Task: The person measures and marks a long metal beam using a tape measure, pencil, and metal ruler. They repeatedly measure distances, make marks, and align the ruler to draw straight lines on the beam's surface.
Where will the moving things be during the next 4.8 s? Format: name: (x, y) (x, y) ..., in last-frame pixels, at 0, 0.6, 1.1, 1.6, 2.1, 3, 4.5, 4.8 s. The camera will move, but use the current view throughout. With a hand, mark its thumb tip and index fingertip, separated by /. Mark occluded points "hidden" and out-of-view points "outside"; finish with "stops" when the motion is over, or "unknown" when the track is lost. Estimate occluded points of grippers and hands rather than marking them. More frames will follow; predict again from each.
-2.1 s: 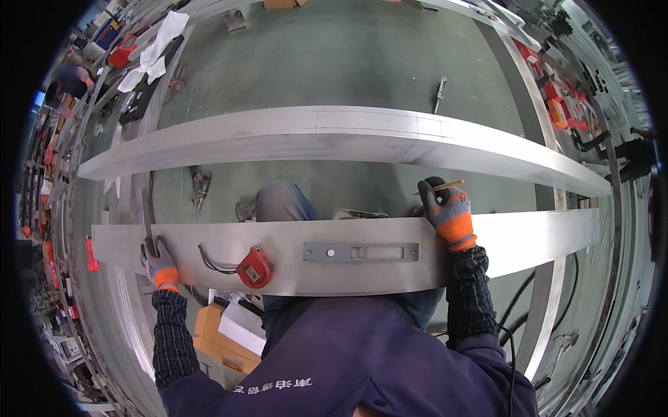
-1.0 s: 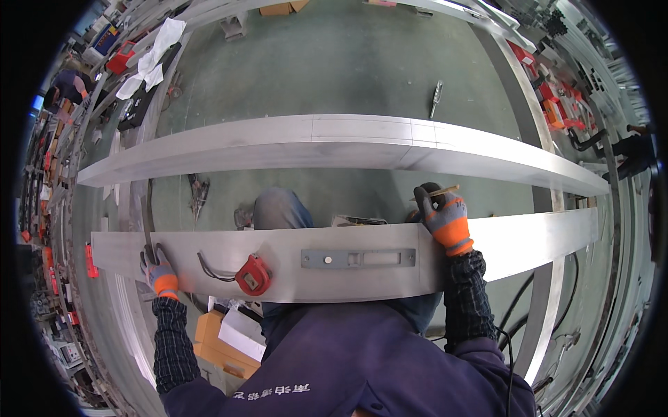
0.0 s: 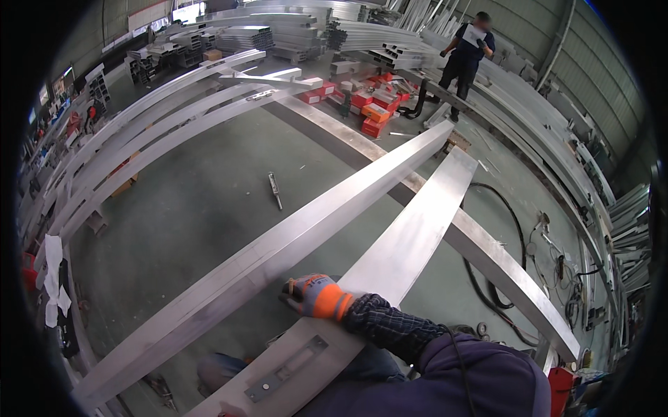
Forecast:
wooden pencil: (290, 286) (292, 285) (292, 286) (293, 287) (293, 286) (312, 270) (308, 276) (305, 281)
right hand: (283, 300)/(290, 293) (286, 299)/(293, 293) (283, 300)/(292, 293) (291, 302)/(291, 292) (290, 298)/(296, 294) (301, 281)/(304, 280) (297, 286)/(302, 285) (294, 289)/(299, 289)

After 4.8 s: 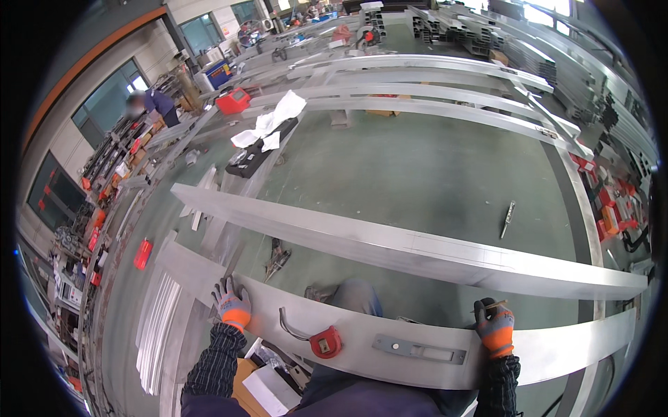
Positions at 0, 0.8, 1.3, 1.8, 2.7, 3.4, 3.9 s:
wooden pencil: (490, 306) (484, 302) (489, 303) (493, 303) (493, 304) (493, 304) (536, 328)
left hand: (242, 291)/(228, 278) (237, 291)/(224, 273) (233, 291)/(225, 269) (237, 295)/(226, 272) (234, 293)/(225, 280) (235, 296)/(224, 281) (262, 265)/(250, 244)
right hand: (478, 304)/(480, 308) (474, 305)/(477, 304) (475, 304)/(477, 305) (477, 303)/(480, 304) (477, 303)/(480, 305) (477, 304)/(479, 304) (526, 297)/(527, 284)

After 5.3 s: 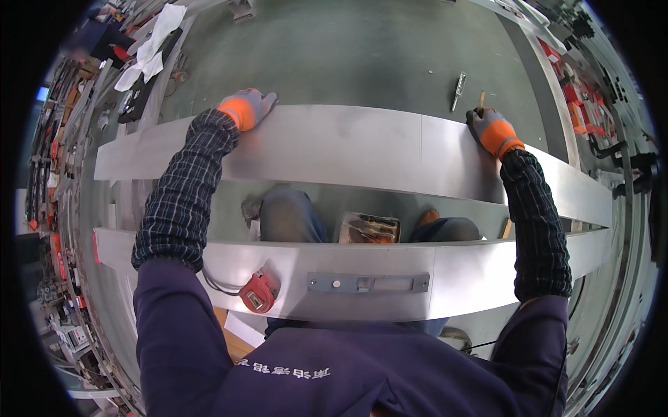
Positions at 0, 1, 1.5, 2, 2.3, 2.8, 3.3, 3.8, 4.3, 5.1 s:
wooden pencil: (481, 104) (442, 271) (458, 270) (465, 260) (473, 264) (466, 263) (466, 267) (467, 258) (508, 273) (477, 146)
long aluminium beam: (355, 146) (338, 137) stops
steel lock body with black cable: (263, 316) (263, 316) (263, 316) (263, 316) (265, 315) (269, 315) (255, 318) (207, 364) (161, 293) (401, 139)
left hand: (274, 100)/(262, 99) (166, 297)/(158, 284) (178, 312)/(171, 303) (298, 313)/(293, 313) (305, 297)/(305, 301) (300, 303)/(305, 305) (285, 301)/(291, 299) (257, 341)/(259, 336) (158, 361)/(152, 340) (310, 119)/(322, 104)
right hand: (473, 113)/(478, 117) (422, 274)/(429, 242) (438, 265)/(443, 242) (461, 254)/(460, 234) (458, 253)/(458, 231) (450, 251)/(454, 232) (452, 253)/(453, 235) (453, 249)/(454, 229) (487, 252)/(505, 230) (467, 135)/(464, 125)

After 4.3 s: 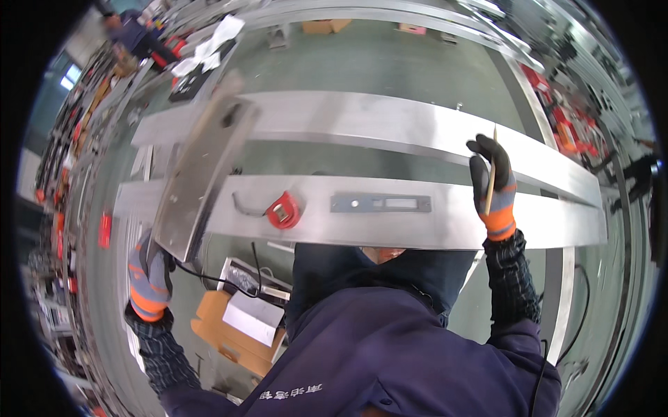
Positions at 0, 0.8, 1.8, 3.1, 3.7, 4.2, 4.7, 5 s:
wooden pencil: (492, 175) (460, 121) (449, 116) (450, 122) (450, 123) (479, 108) (455, 111) (447, 114)
steel lock body with black cable: (206, 175) (403, 107) (394, 105) (401, 95) (402, 96) (397, 101) (404, 89) (403, 88)
left hand: (162, 253)/(165, 233) (344, 95)/(352, 89) (346, 98)/(347, 94) (333, 106)/(339, 98) (334, 106)/(340, 98) (357, 102)/(358, 77) (391, 124)/(393, 93) (391, 124)/(393, 93)
right hand: (470, 159)/(478, 139) (452, 115)/(449, 108) (441, 115)/(439, 106) (442, 122)/(440, 109) (442, 123)/(440, 110) (464, 100)/(460, 90) (437, 114)/(434, 109) (431, 117)/(427, 109)

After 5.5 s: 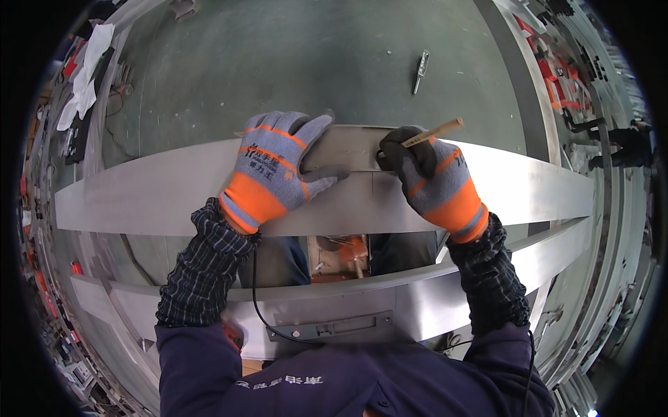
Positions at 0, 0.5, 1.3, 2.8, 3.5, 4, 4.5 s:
wooden pencil: (423, 137) (420, 125) (425, 129) (433, 159) (456, 177) (446, 172) (479, 161)
left hand: (328, 176)/(326, 118) (340, 176)/(328, 117) (342, 177)/(327, 119) (341, 176)/(329, 119) (326, 180)/(326, 119) (324, 182)/(324, 120) (334, 178)/(328, 116)
right hand: (393, 160)/(387, 152) (405, 150)/(399, 150) (404, 155)/(401, 147) (409, 170)/(391, 157) (431, 173)/(428, 155) (420, 170)/(418, 149) (448, 156)/(440, 141)

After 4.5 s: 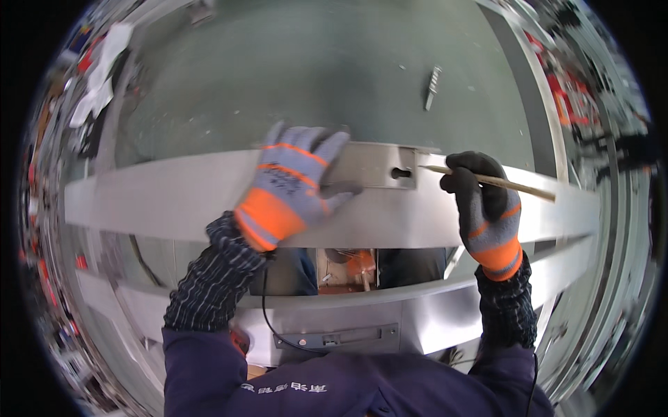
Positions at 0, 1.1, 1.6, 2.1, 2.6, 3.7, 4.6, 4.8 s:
wooden pencil: (487, 180) (284, 108) (284, 111) (482, 153) (457, 143) (499, 190) (503, 235) (499, 224)
long aluminium beam: (350, 208) (350, 208) (350, 208) (350, 208) (331, 188) (299, 232) (293, 267) (277, 264)
steel lock body with black cable: (355, 165) (337, 139) (328, 147) (368, 161) (215, 63) (102, 324) (104, 364) (111, 415)
left hand: (347, 192)/(344, 132) (381, 178)/(379, 156) (379, 181)/(374, 158) (368, 182)/(349, 123) (188, 155)/(158, 103) (99, 347)/(106, 319) (110, 385)/(102, 356) outside/(99, 405)
right hand: (458, 175)/(451, 160) (292, 139)/(290, 117) (290, 135)/(288, 116) (472, 142)/(470, 127) (451, 138)/(452, 134) (489, 177)/(490, 170) (490, 222)/(494, 208) (494, 209)/(495, 197)

